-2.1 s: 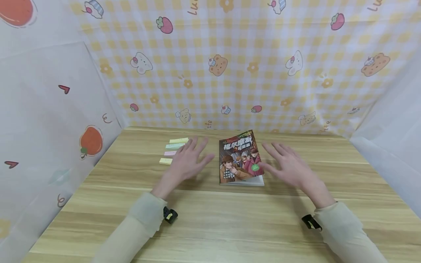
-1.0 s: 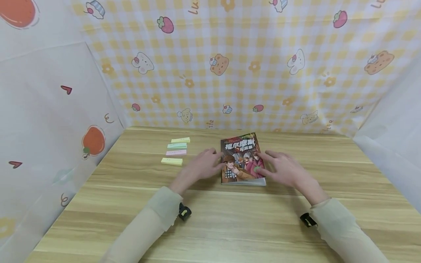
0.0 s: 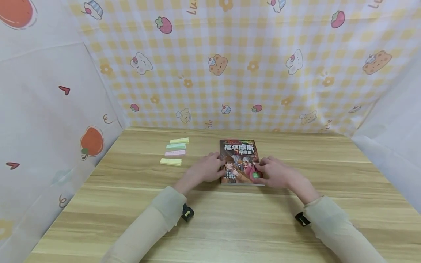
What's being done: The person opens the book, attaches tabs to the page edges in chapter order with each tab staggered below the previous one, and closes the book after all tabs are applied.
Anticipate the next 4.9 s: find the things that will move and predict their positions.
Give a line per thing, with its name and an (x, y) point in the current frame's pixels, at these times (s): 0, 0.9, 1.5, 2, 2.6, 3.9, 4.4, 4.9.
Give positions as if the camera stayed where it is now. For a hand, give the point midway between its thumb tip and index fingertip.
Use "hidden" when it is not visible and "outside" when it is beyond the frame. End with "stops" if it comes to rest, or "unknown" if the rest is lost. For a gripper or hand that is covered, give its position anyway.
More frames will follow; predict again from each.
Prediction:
illustrated paperback book: (240, 161) (233, 162) stops
right hand: (253, 174) (244, 174) (242, 174) (244, 174) (244, 174) (246, 166) (247, 160) (249, 157)

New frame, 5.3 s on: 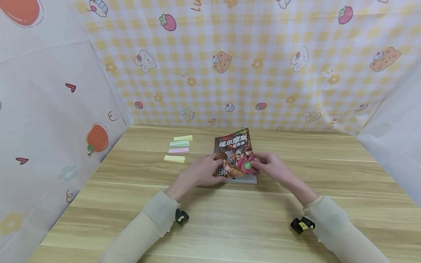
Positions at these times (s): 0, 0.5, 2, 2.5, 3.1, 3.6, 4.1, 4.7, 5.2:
illustrated paperback book: (235, 157) (234, 157) (233, 157) (232, 157) (230, 157) (230, 157) (227, 156) (224, 155) (220, 155)
left hand: (224, 172) (224, 170) (231, 152) (227, 147) (221, 142) (217, 141) (206, 140) (193, 143) (185, 148)
right hand: (249, 159) (247, 161) (233, 148) (227, 151) (222, 151) (217, 153) (210, 160) (214, 162) (212, 171)

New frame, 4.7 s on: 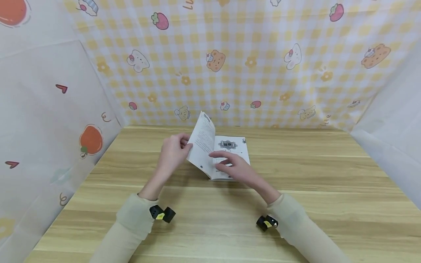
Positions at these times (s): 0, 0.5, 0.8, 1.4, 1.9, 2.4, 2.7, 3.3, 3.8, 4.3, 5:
left hand: (188, 143) (180, 148) (178, 149) (183, 151) (190, 161) (191, 164) stops
right hand: (210, 162) (207, 170) (205, 173) (204, 179) (204, 181) (206, 178) (210, 172) (224, 163) (232, 164) (235, 167) (239, 165)

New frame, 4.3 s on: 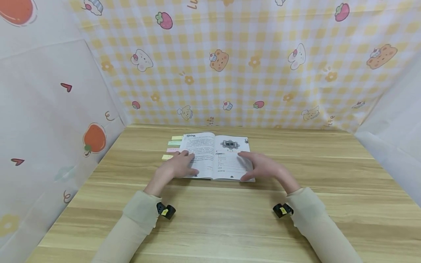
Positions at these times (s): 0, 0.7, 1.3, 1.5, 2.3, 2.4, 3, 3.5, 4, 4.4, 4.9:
left hand: (193, 164) (193, 164) (193, 164) (193, 164) (195, 165) (196, 165) (207, 164) (215, 163) (215, 161) (214, 157) (215, 154)

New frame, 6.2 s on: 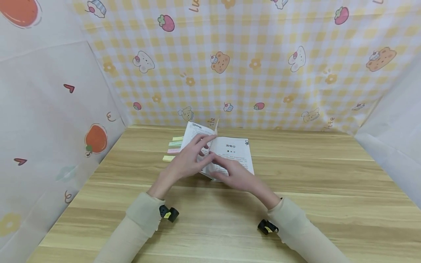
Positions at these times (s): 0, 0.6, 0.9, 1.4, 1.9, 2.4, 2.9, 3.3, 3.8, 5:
left hand: (215, 146) (208, 147) (203, 148) (196, 149) (193, 156) (194, 160) (194, 165) unknown
right hand: (207, 164) (205, 175) (205, 177) (206, 178) (206, 179) (206, 179) (206, 180) (209, 181) (212, 174) (214, 150)

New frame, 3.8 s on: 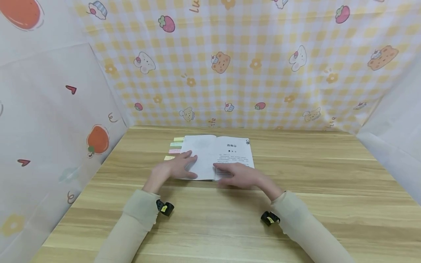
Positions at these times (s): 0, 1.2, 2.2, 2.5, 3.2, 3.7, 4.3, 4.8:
right hand: (213, 174) (215, 150) (210, 145) (209, 149) (209, 151) (209, 149) (207, 150) (207, 153)

